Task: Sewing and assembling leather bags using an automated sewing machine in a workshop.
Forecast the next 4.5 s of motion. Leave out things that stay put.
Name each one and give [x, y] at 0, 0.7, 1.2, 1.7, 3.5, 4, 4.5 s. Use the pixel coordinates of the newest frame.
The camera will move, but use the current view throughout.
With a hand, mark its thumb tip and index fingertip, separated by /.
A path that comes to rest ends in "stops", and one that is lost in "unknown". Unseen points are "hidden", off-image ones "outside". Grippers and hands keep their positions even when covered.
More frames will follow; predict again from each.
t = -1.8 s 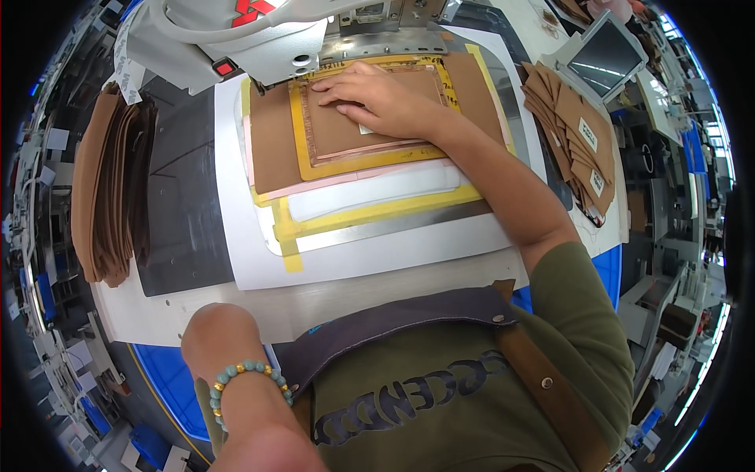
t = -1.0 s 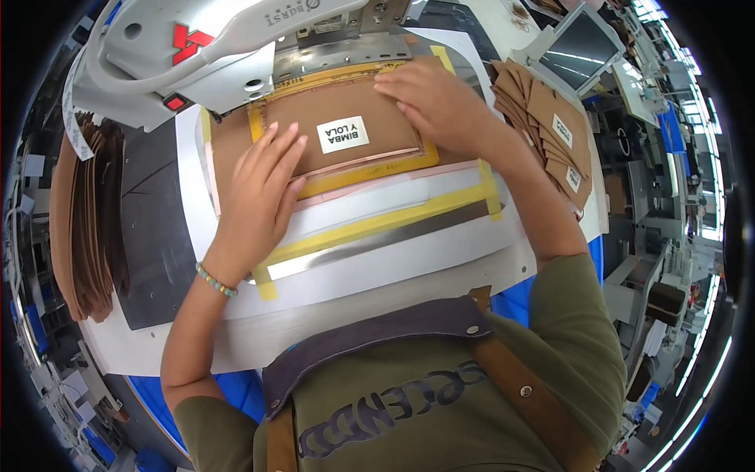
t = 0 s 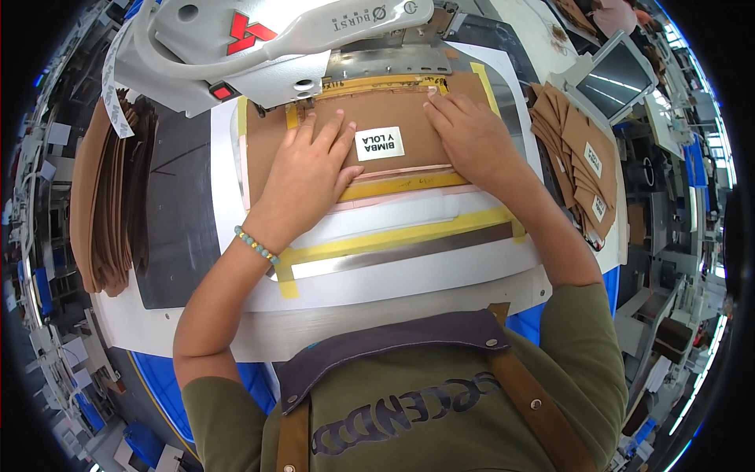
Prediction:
brown leather panel with labelled pocket: [375, 142] [337, 145] [307, 152] [280, 161] [265, 157] [268, 157] [276, 156]
left hand: [354, 168]/[352, 124] [377, 170]/[372, 126] [352, 163]/[342, 125] [334, 160]/[329, 124] unknown
right hand: [447, 130]/[430, 106] [414, 131]/[403, 114] [384, 133]/[367, 114] [349, 133]/[331, 116] [389, 144]/[373, 124] [389, 143]/[373, 123] [413, 126]/[396, 108]

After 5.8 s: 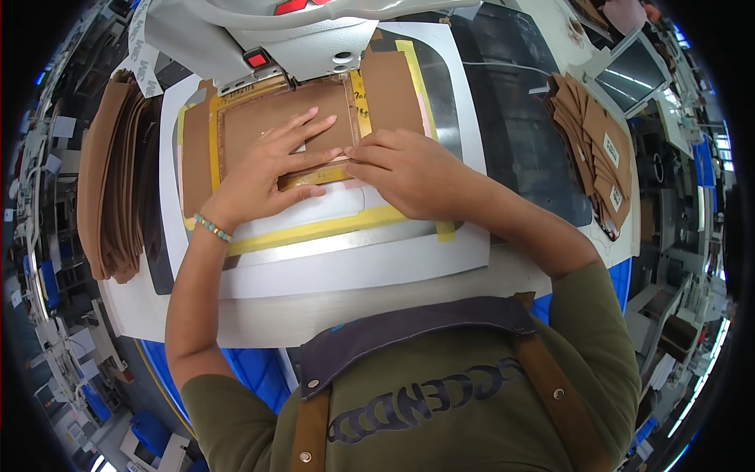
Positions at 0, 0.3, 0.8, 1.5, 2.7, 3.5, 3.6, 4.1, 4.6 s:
brown leather panel with labelled pocket: [293, 132] [289, 126] [287, 108] [290, 90] [338, 75] [397, 58] [376, 70] [125, 269] [223, 367]
left hand: [318, 193]/[340, 155] [317, 178]/[338, 148] [318, 142]/[333, 121] [292, 103]/[298, 88] [243, 110]/[244, 92] [289, 84]/[291, 70] [242, 74]/[249, 69] [120, 368]/[101, 363] [238, 405]/[224, 399]
right hand: [374, 182]/[352, 171] [371, 174]/[349, 159] [389, 136]/[376, 119] [398, 125]/[390, 116] [438, 146]/[426, 136] [449, 127]/[440, 119] stops

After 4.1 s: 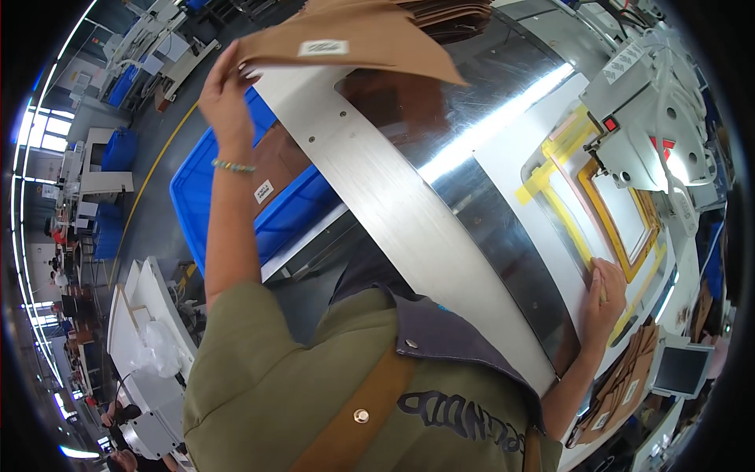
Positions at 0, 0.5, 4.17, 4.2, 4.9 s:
brown leather panel with labelled pocket: [348, 45] [251, 186] hidden hidden hidden
left hand: [236, 68]/[231, 44] [219, 217]/[216, 201] [554, 202]/[575, 190] [552, 196]/[571, 182] [555, 209]/[560, 188]
right hand: [600, 272]/[598, 261] [599, 271]/[597, 259] [599, 271]/[604, 256] [595, 270]/[602, 254] [574, 234]/[582, 227]

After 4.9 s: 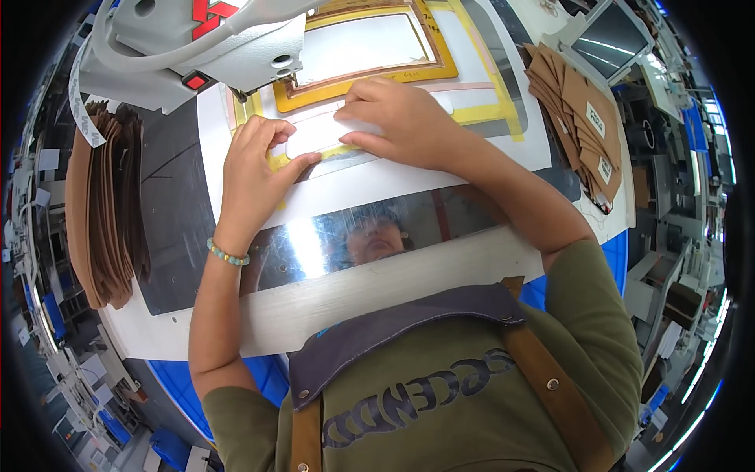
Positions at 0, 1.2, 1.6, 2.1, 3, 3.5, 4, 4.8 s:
white paper strip: [348, 130] [352, 80] [343, 61] [345, 58] [350, 49] [369, 51] [364, 51] [340, 59]
left hand: [312, 153]/[290, 136] [261, 128]/[260, 121] [299, 151]/[286, 116] [301, 149]/[282, 112] [298, 144]/[282, 105] [290, 138]/[279, 108] stops
right hand: [349, 141]/[348, 122] [373, 77]/[366, 73] [358, 66]/[362, 66] [363, 52]/[366, 52] [356, 42]/[351, 45] [421, 51]/[422, 53] [432, 57]/[426, 62] [410, 61]/[410, 60]

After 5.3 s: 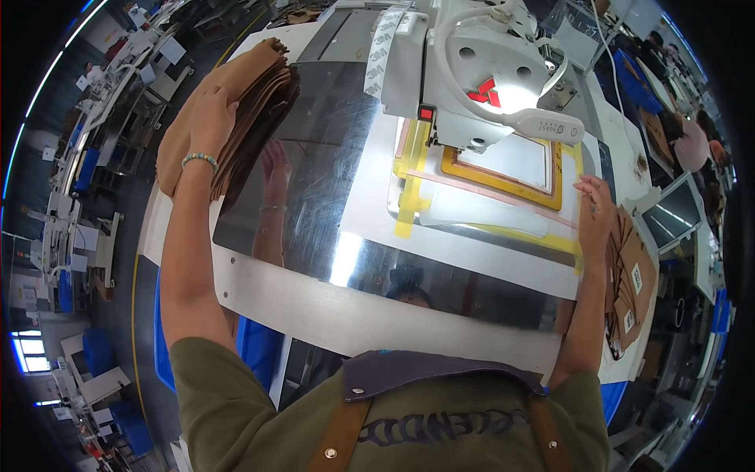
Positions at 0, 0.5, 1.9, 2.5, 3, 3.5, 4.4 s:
plain brown leather panel: [218, 106] [218, 104] [334, 162] [464, 155] [506, 157] [507, 158] [500, 157]
left hand: [231, 103]/[229, 89] [233, 99]/[229, 95] [253, 227]/[257, 217] [349, 165]/[365, 152] [395, 173]/[412, 157] [392, 181]/[412, 157] [405, 192]/[415, 162]
right hand: [587, 193]/[581, 187] [586, 194]/[579, 188] [418, 204]/[411, 199] [530, 220]/[531, 217] [565, 237]/[574, 217] [560, 241]/[572, 218] [562, 242]/[569, 217]

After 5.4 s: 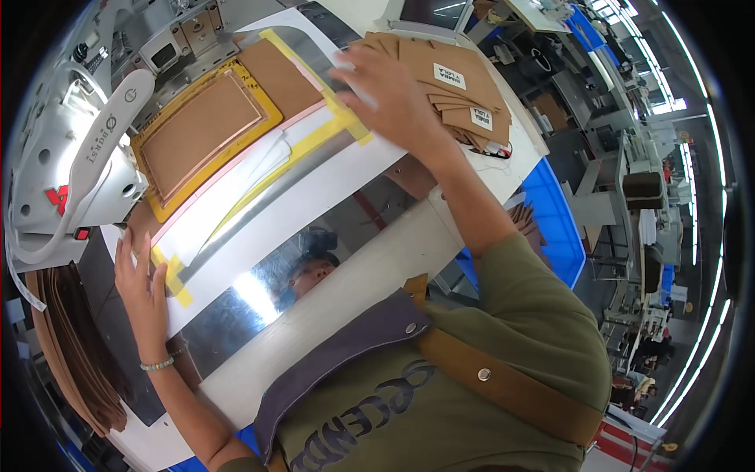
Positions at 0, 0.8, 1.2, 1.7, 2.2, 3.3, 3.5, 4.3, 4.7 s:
brown pocket piece with white label: [442, 71] [237, 75] [194, 136] [205, 137] [203, 133] [202, 128] [202, 128] [218, 167] [225, 179]
left hand: [158, 263]/[145, 233] [142, 228]/[136, 208] [146, 201]/[148, 188] [145, 189]/[149, 161] [151, 180]/[153, 155] [141, 189]/[144, 170] [145, 187]/[145, 166] [124, 237]/[123, 223] [137, 256]/[136, 237]
right hand: [341, 101]/[335, 73] [246, 68]/[234, 60] [190, 134]/[186, 134] [185, 165]/[172, 164] [186, 183]/[169, 195] [184, 172]/[171, 185] [184, 173]/[172, 185] [189, 179]/[180, 190] [207, 173]/[199, 179]

